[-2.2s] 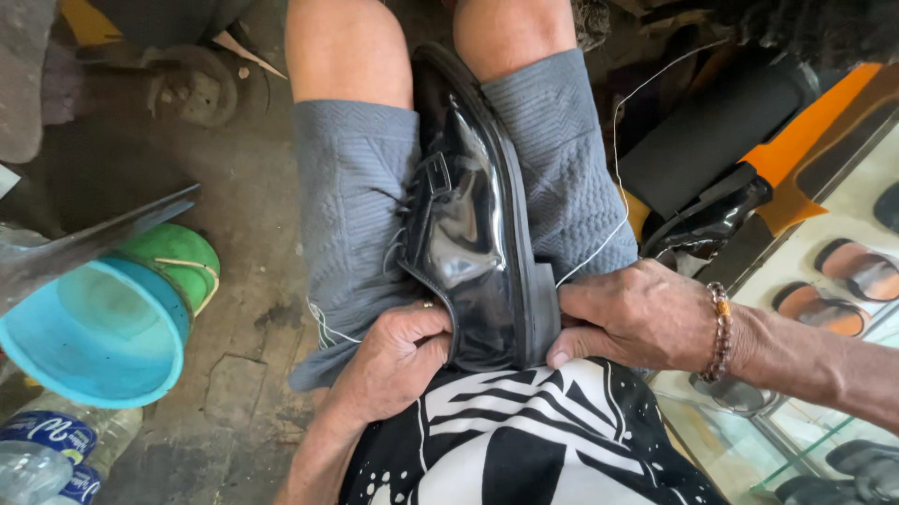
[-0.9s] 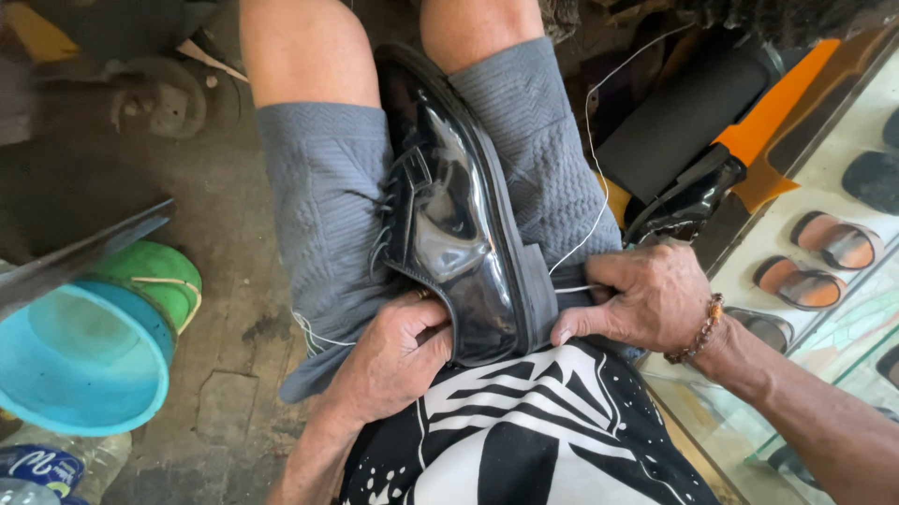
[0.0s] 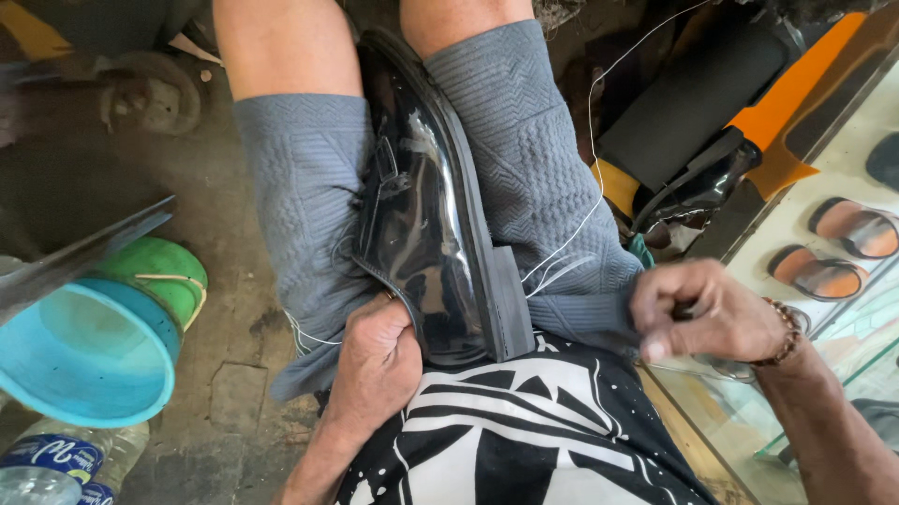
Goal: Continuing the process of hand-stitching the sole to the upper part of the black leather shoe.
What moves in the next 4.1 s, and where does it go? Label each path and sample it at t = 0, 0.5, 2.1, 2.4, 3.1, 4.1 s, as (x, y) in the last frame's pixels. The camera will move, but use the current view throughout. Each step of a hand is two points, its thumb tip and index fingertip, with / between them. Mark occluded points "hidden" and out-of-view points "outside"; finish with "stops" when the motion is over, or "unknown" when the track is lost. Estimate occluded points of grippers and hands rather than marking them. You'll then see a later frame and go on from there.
black leather shoe: (433, 224) (432, 225) (417, 219) (417, 223) (426, 206) (437, 201)
wooden-handled stitching awl: (680, 309) (589, 295) hidden hidden (542, 322) (555, 302)
white stitching thread: (590, 213) (590, 209) (590, 262) (565, 250) (594, 243) (611, 245)
left hand: (404, 329)/(426, 339) (402, 320)/(423, 335) (291, 297)/(324, 322) (298, 296)/(317, 334) (134, 311)/(148, 361) (150, 358)/(153, 346)
right hand: (654, 362)/(659, 353) (559, 294)/(573, 303) unknown

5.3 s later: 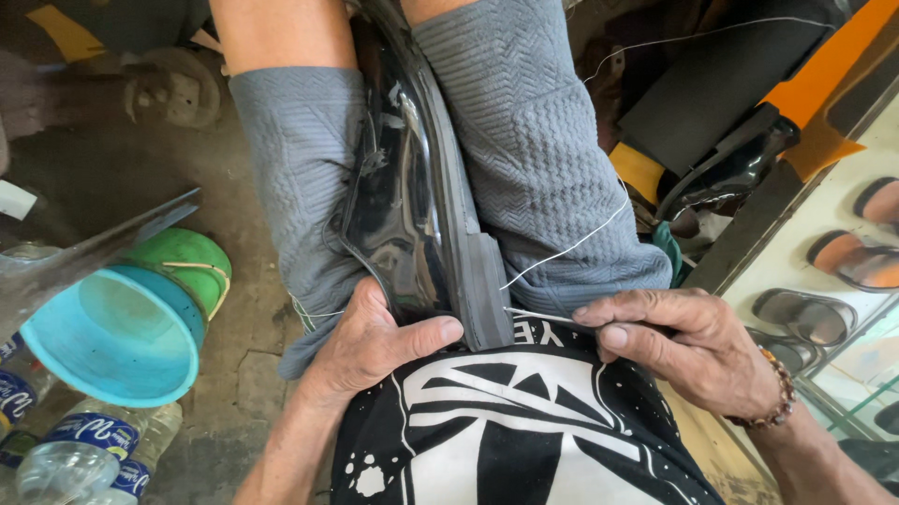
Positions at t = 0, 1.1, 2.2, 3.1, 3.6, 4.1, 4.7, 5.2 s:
black leather shoe: (414, 196) (403, 184) (405, 176) (402, 169) (447, 191) (460, 191) (462, 191) (447, 192)
wooden-handled stitching awl: (604, 325) (538, 303) (543, 315) (503, 301) (604, 261) (608, 260) (609, 259) (601, 263)
white stitching thread: (604, 227) (604, 227) (604, 227) (604, 227) (604, 227) (580, 218) stops
left hand: (457, 332)/(464, 282) (427, 312)/(443, 267) (419, 305)/(433, 285) (419, 307)/(436, 251) (403, 323)/(430, 300) (373, 316)/(377, 311) (404, 319)/(402, 318) (357, 336)/(359, 341)
right hand: (614, 346)/(585, 326) (559, 332)/(523, 290) (540, 312)/(511, 320) (498, 321)/(479, 297) (592, 291)/(568, 282) (607, 280)/(584, 271) (613, 280)/(588, 270) (597, 281)/(572, 271)

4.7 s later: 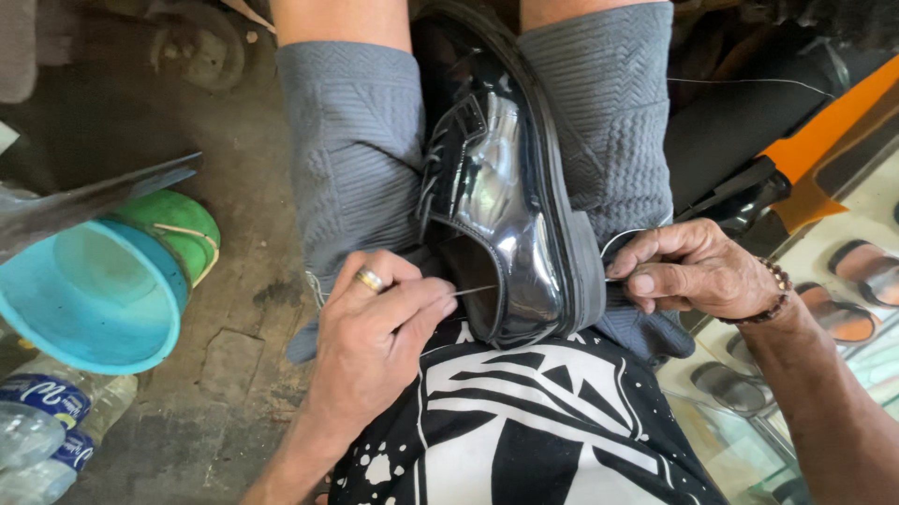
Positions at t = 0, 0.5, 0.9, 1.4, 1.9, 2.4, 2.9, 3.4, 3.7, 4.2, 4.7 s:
black leather shoe: (503, 189) (492, 188) (488, 184) (488, 187) (480, 186) (486, 189) (496, 181) (493, 182) (496, 180) (492, 184) (481, 192)
wooden-handled stitching awl: (639, 274) (635, 275) (640, 270) (640, 276) (584, 293) (593, 291) (602, 289) (626, 282) (643, 284) (699, 307) (724, 330)
white stitching thread: (625, 233) (631, 229) (641, 223) (641, 224) (635, 227) (633, 225) (644, 225) (644, 224) (649, 220) (638, 231) (635, 225)
left hand: (452, 302)/(450, 301) (416, 310)/(419, 315) (504, 288)/(520, 291) (487, 306)/(512, 305) (506, 333)/(503, 295) (538, 313)/(493, 330) (555, 311)/(512, 330) (560, 306)/(526, 307) (571, 309)/(507, 333) (483, 289)/(507, 278) (437, 304)/(428, 317)
right hand: (640, 293)/(616, 281) (629, 292)/(603, 280) (625, 293)/(601, 276) (625, 301)/(597, 279) (553, 332)/(597, 333) (576, 338)/(599, 314) (590, 339)/(637, 307) (591, 329)/(661, 300) (601, 334)/(672, 307) (668, 330)/(708, 349) (717, 379)/(726, 386)

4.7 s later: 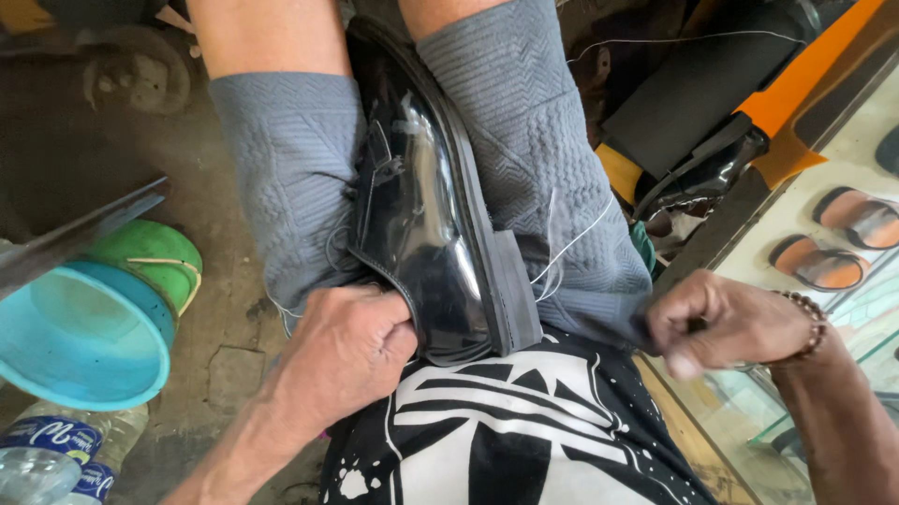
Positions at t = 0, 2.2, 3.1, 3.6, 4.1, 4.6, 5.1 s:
wooden-handled stitching awl: (688, 325) hidden (533, 330) (528, 319) (658, 270) (622, 343) (617, 339)
white stitching thread: (593, 224) (605, 220) (615, 228) (614, 226) (610, 206) stops
left hand: (398, 330)/(390, 345) (319, 300)/(327, 348) (128, 300)/(133, 345) (131, 313)/(136, 349) (442, 337)/(382, 342) (469, 353)/(465, 310) (471, 357)/(466, 311)
right hand: (682, 378)/(695, 380) (756, 362)/outside (484, 360)/(558, 344) (488, 359)/(552, 345) (647, 286)/(626, 239) (632, 374)/(616, 340) (620, 367)/(605, 336)

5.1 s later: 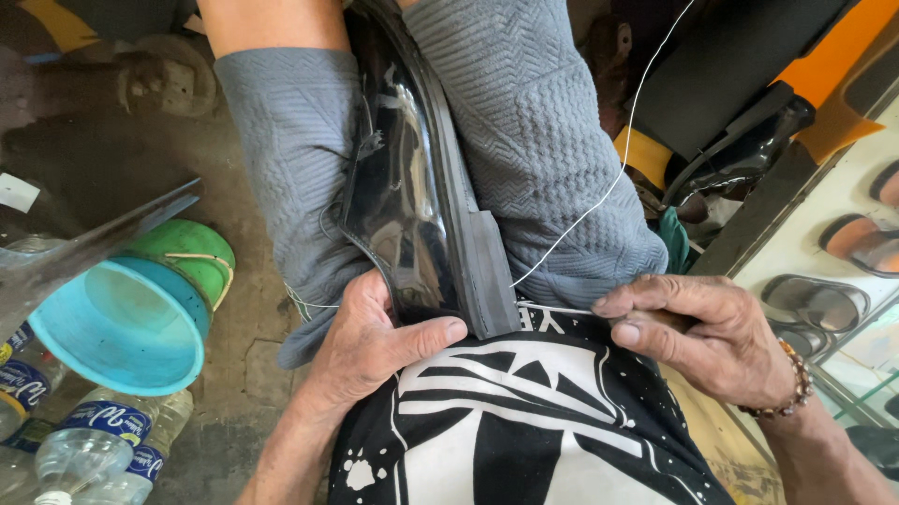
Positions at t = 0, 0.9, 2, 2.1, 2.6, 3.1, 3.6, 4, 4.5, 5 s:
black leather shoe: (419, 182) (398, 176) (395, 168) (396, 166) (396, 167) (401, 166) (408, 169) (414, 171) (405, 168) (405, 167)
wooden-handled stitching awl: (618, 317) (566, 296) (501, 301) (518, 302) (526, 312) (527, 311) (533, 314) (521, 309) (497, 303) (478, 305)
left hand: (459, 334)/(460, 290) (445, 321)/(439, 277) (423, 310)/(431, 271) (425, 308)/(429, 265) (423, 307)/(431, 249) (424, 306)/(429, 245) (427, 309)/(432, 266) (432, 313)/(434, 284) (423, 306)/(431, 263) (424, 306)/(432, 271)
right hand: (622, 346)/(606, 315) (582, 326)/(550, 294) (530, 332)/(498, 296) (523, 329)/(512, 315) (538, 319)/(520, 328) (539, 316)/(520, 327) (533, 329)/(526, 331) (527, 312)/(511, 324) (502, 325)/(491, 308) (502, 324)/(469, 293)

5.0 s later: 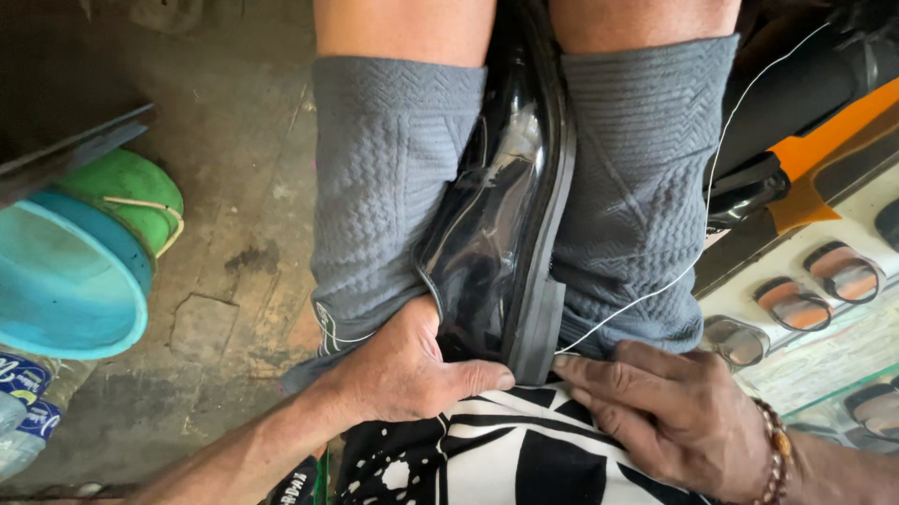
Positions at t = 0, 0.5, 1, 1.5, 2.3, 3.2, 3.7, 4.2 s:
black leather shoe: (503, 208) (511, 205) (544, 239) (559, 255) (548, 250) (536, 250) (527, 239) (534, 238)
wooden-handled stitching awl: (569, 382) (621, 377) (705, 356) (718, 341) (710, 331) (659, 365) hidden hidden
left hand: (516, 377)/(508, 325) (535, 380)/(533, 319) (486, 401)/(494, 395) (530, 369)/(534, 364) (561, 363)/(556, 378) (517, 375)/(515, 389) (514, 378)/(529, 387) (500, 376)/(498, 408)
right hand: (594, 408)/(561, 367) (604, 400)/(582, 360) (694, 400)/(661, 359) (704, 379)/(678, 337) (694, 369)/(666, 327) (649, 413)/(626, 363) (607, 412)/(638, 388) (617, 405)/(671, 384)

